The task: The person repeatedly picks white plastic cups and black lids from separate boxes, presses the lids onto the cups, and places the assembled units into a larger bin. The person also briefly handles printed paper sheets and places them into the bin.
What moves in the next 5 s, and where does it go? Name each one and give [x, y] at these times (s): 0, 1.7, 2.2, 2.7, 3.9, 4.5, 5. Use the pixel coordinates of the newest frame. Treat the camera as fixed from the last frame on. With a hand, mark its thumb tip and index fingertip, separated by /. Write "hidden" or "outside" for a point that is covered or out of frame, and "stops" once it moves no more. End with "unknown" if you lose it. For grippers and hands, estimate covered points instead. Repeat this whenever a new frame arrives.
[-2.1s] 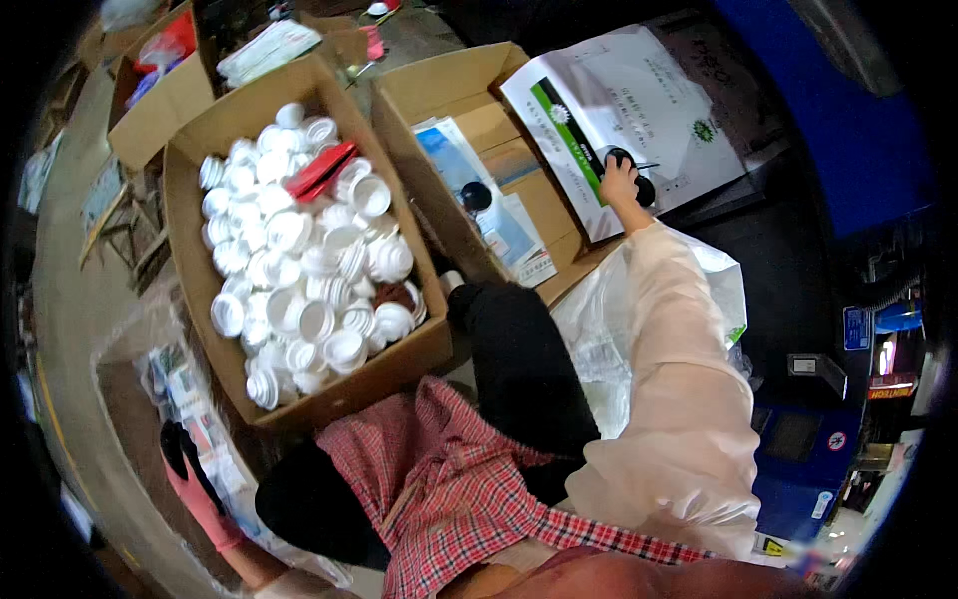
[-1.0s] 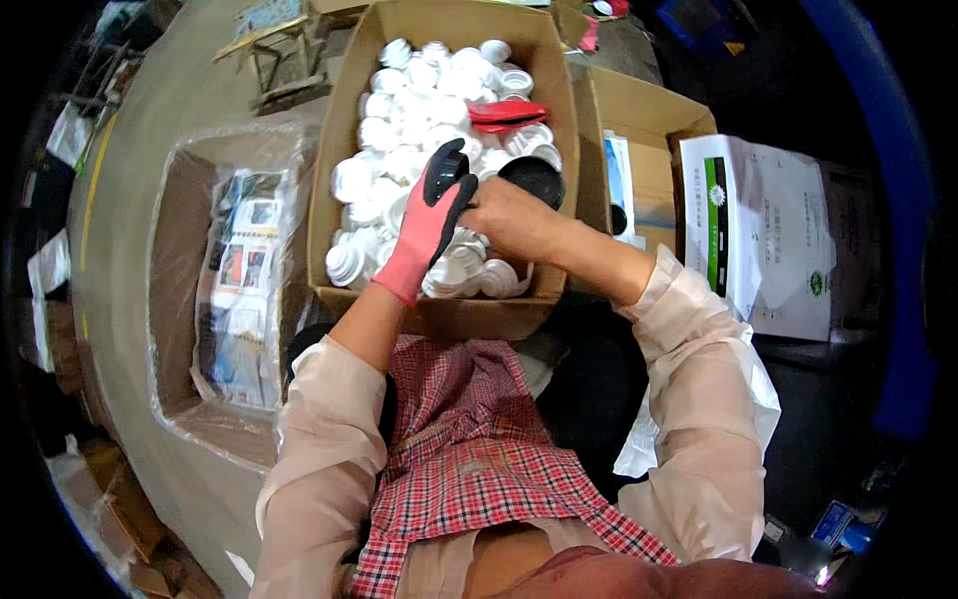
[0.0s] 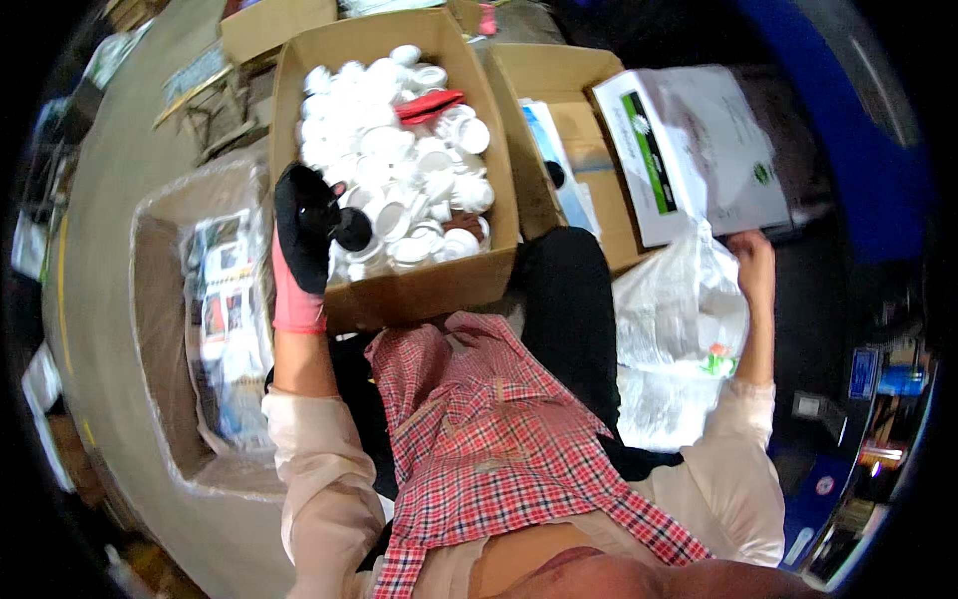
black plastic lid: [313, 210] [393, 211] [389, 211] [410, 200] [393, 190] [367, 187] [350, 197]
white ribbed plastic cup: hidden [411, 199] [407, 199] [426, 201] [396, 203] [369, 196] [349, 194]
left hand: [315, 197]/[313, 171] [399, 210]/[372, 156] [396, 212]/[364, 155] [412, 221]/[384, 172] [411, 211]/[365, 168] [375, 201]/[348, 163] [315, 190]/[330, 170]
right hand: [738, 249]/[733, 239] [399, 223]/[365, 164] [397, 222]/[359, 169] [389, 154]/[382, 154] [434, 99]/[401, 149] [386, 159]/[372, 145] [374, 181]/[366, 158]

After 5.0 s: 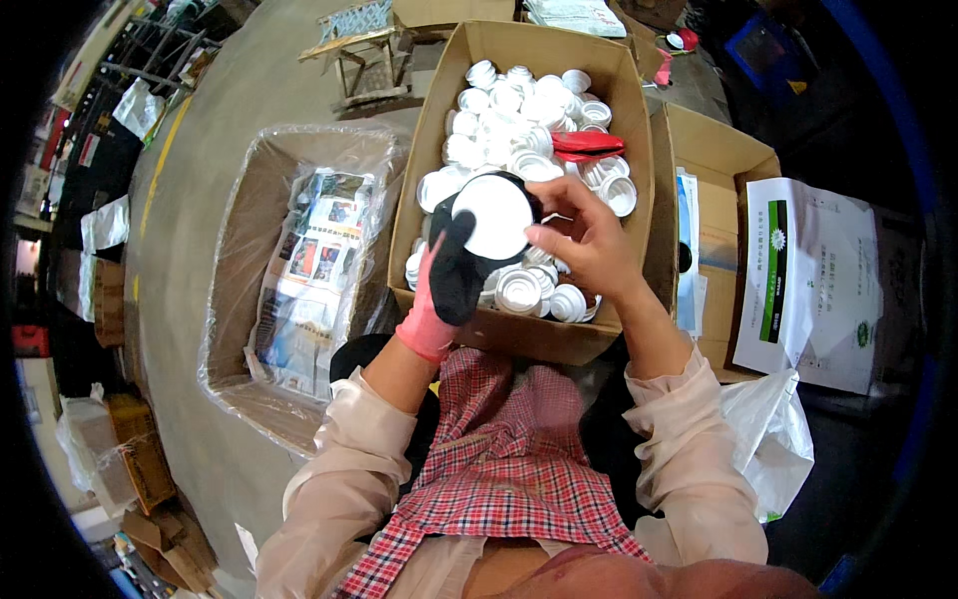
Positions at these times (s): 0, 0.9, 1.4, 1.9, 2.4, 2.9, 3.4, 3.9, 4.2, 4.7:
black plastic lid: [493, 219] [483, 275] [456, 267] [313, 389] stops
white ribbed plastic cup: [493, 216] [498, 267] [500, 248] [342, 406] hidden hidden hidden hidden hidden hidden
black plastic lid: [684, 258] [684, 258] [684, 258] [684, 258] [684, 258] [684, 258] [672, 260] [733, 220] [677, 205] [562, 258]
black plastic lid: hidden hidden hidden hidden hidden hidden [654, 288] [730, 235] [599, 275] [506, 274]
printed newspaper sheet: [314, 270] [314, 270] [314, 270] [311, 290] [318, 267] stops
thin black plastic sprue: hidden hidden hidden hidden hidden hidden hidden [701, 237] [633, 254] [562, 276]
left hand: [465, 215]/[486, 195] [472, 249]/[491, 225] [456, 252]/[471, 215] [290, 339]/[275, 329] [339, 384]/[317, 373] [288, 330]/[276, 319] [533, 306]/[543, 268] [573, 312]/[582, 272] [581, 306]/[556, 198] [501, 260]/[509, 246]
right hand: [530, 235]/[529, 205] [503, 319]/[495, 233] [500, 305]/[487, 230] [519, 264]/[505, 248] [610, 270]/[604, 252] [717, 272]/[723, 261] [673, 268]/[668, 245] [718, 245]/[744, 208] [664, 240]/[691, 176] [551, 281]/[535, 258]

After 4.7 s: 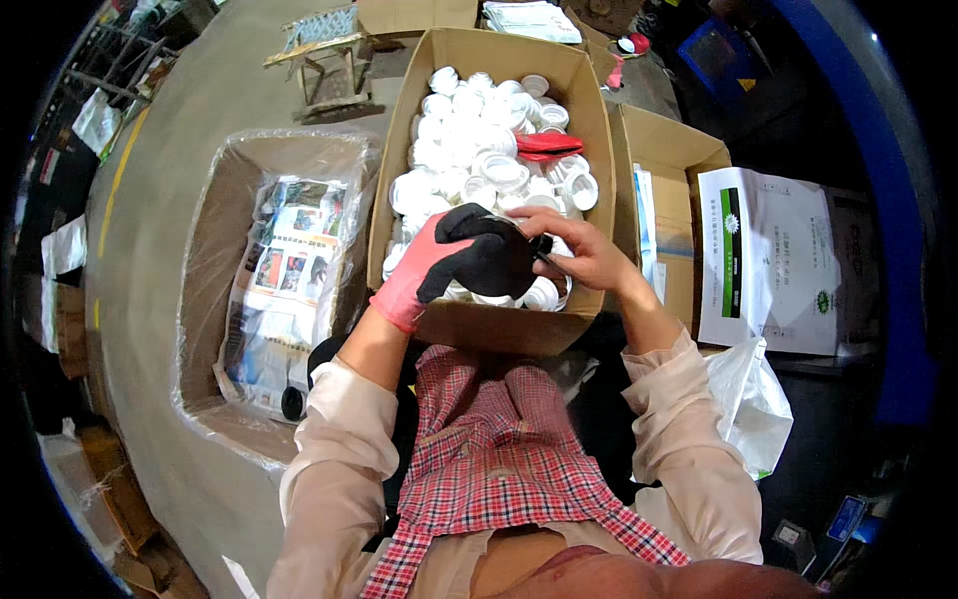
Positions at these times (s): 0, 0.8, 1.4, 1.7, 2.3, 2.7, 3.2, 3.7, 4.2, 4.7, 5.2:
black plastic lid: [539, 247] [519, 246] [508, 245] [508, 245] [508, 245] hidden hidden hidden hidden hidden hidden
black plastic lid: [495, 261] [562, 249] [479, 217] [404, 180] [424, 197] [464, 206] [501, 222] [491, 221] [489, 233] [486, 231] [534, 222]
white ribbed plastic cup: hidden hidden hidden hidden [527, 211] [523, 224] [531, 221] [520, 219] [506, 228] [502, 227] [540, 228]
thin black plastic sprue: [548, 259] [614, 193] hidden hidden hidden hidden hidden hidden hidden hidden hidden
left hand: [491, 247]/[496, 235] [529, 268]/[521, 206] [446, 207]/[457, 189] [358, 183]/[400, 144] [372, 168]/[433, 145] [407, 167]/[469, 150] [501, 222]/[520, 184] [516, 242]/[509, 184] [518, 266]/[505, 191] [518, 260]/[506, 190] [529, 255]/[514, 212]
right hand: [538, 265]/[521, 244] [574, 208]/[570, 218] [742, 322]/[746, 312] [695, 331]/[706, 304] [520, 221]/[524, 189] [547, 233]/[531, 180] [538, 257]/[543, 185] [527, 258]/[525, 192] [519, 268]/[504, 209] [518, 264]/[502, 209] [579, 169]/[544, 190]

